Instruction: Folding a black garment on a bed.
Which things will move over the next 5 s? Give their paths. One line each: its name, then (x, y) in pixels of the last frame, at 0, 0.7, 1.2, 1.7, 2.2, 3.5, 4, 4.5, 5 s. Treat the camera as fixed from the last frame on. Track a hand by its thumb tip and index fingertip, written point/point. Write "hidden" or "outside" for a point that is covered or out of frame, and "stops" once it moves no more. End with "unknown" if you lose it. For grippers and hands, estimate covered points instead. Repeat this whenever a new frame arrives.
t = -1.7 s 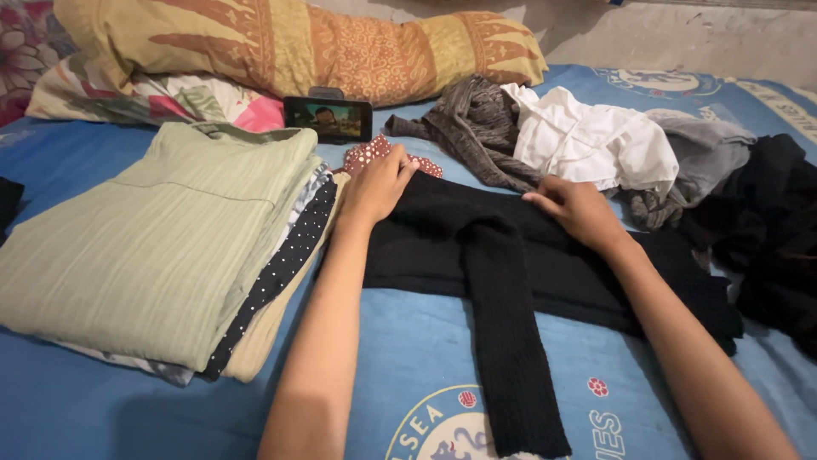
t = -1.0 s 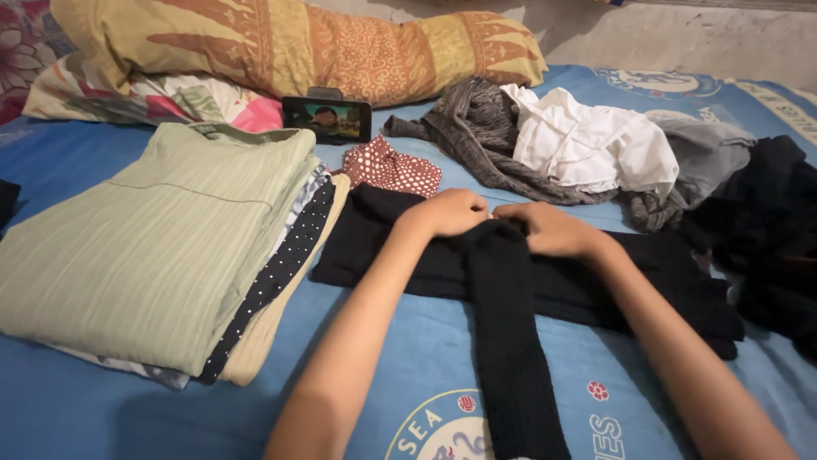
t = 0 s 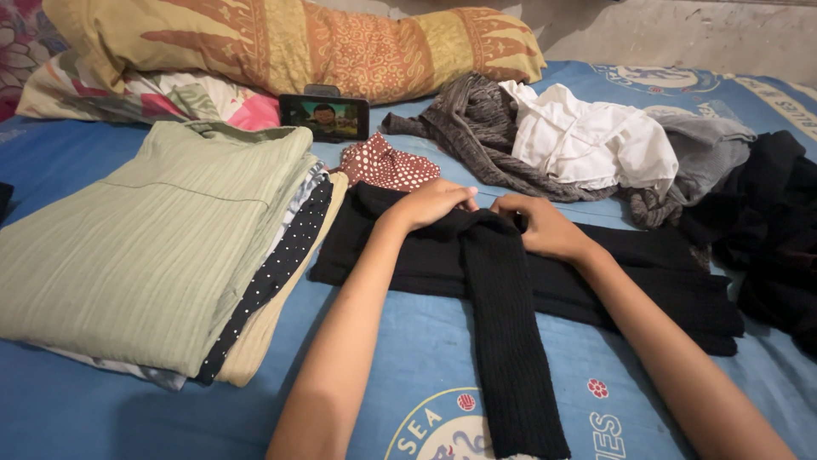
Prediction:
left hand: (474, 191)/(473, 211) (474, 194)/(472, 211) (474, 193)/(473, 212) (471, 192)/(470, 211) (445, 188)/(448, 194) (389, 180)/(378, 184) stops
right hand: (498, 241)/(496, 221) (497, 237)/(495, 221) (534, 232)/(547, 244) (655, 234)/(657, 264) (691, 230)/(700, 246) (650, 235)/(653, 225) (679, 227)/(680, 233) (555, 203)/(551, 167) (490, 246)/(473, 199)

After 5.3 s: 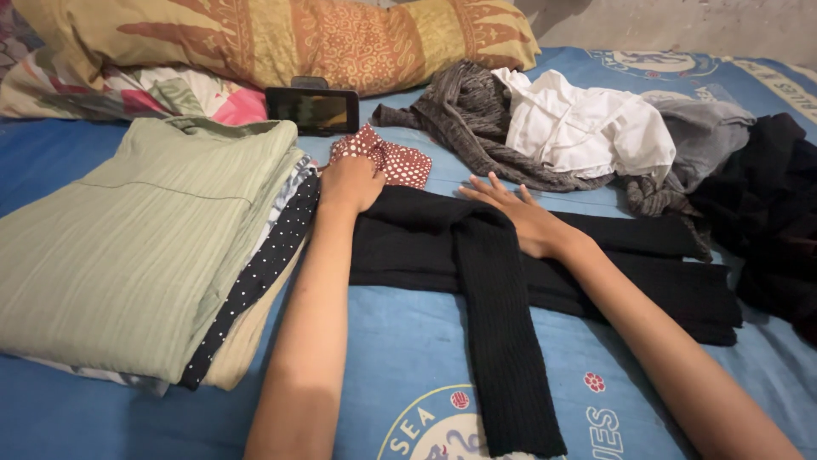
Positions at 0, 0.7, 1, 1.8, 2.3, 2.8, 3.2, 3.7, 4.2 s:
left hand: (381, 173)/(370, 177) (428, 187)/(423, 166) stops
right hand: (478, 235)/(462, 190) (477, 235)/(462, 193) (496, 233)/(468, 194) (568, 206)/(578, 228) (603, 213)/(622, 237) (658, 216)/(667, 243) (658, 218)/(685, 228) (659, 237)/(658, 233) (665, 242)/(665, 235)

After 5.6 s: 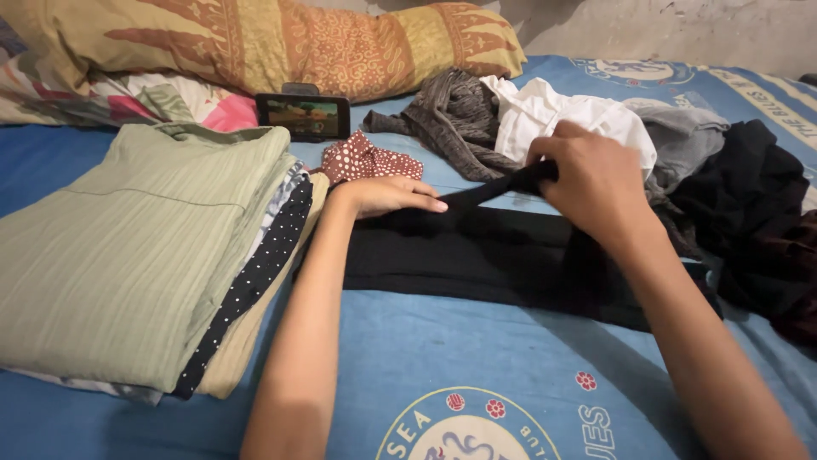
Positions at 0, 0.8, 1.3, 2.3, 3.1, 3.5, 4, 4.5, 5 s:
black long-sleeved garment: (508, 253) (508, 256) (504, 257) (501, 260) (504, 260) (502, 259) (497, 255) (494, 243) (497, 245)
left hand: (442, 207)/(444, 209) (431, 220)/(434, 215) (462, 197)/(437, 198) (438, 226)/(437, 214) (420, 218)/(405, 203) (440, 236)/(440, 214) (419, 241)/(420, 234) (454, 219)/(446, 194) (446, 215)/(426, 186)
right hand: (545, 190)/(531, 166) (644, 127)/(639, 114) (617, 168)/(636, 124) (657, 136)/(674, 126) (660, 224)/(648, 207) (624, 250)/(623, 238) (608, 232)/(607, 212) (601, 226)/(612, 225) (621, 201)/(631, 208)

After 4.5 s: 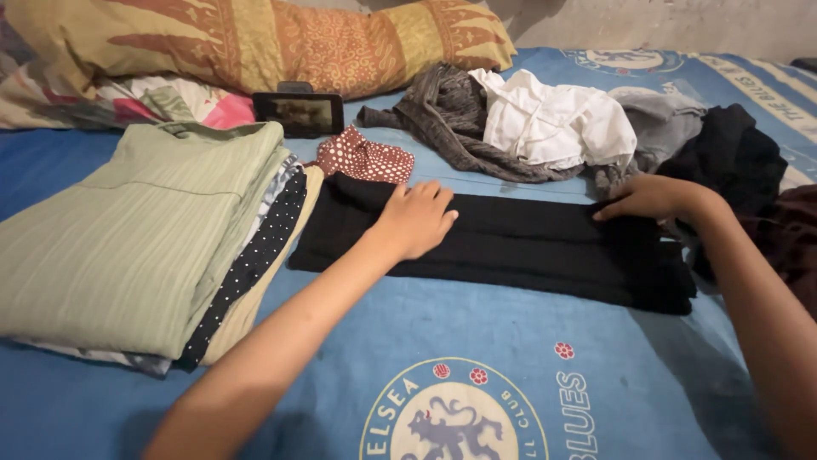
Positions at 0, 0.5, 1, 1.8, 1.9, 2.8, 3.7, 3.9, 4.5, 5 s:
left hand: (454, 217)/(446, 192) (446, 213)/(426, 185) (396, 176)/(384, 175) (432, 213)/(446, 196) (428, 208)/(437, 197) (452, 235)/(479, 212) (467, 220)/(459, 197) (429, 201)/(421, 183) (404, 194)/(372, 162) (445, 219)/(440, 181)
right hand: (603, 220)/(613, 219) (621, 195)/(632, 201) (651, 143)/(646, 141) (625, 173)/(624, 186) (625, 177)/(624, 189) (620, 214)/(636, 215) (544, 226)/(545, 198) (578, 215)/(577, 199) (622, 215)/(642, 231) (605, 228)/(652, 224)

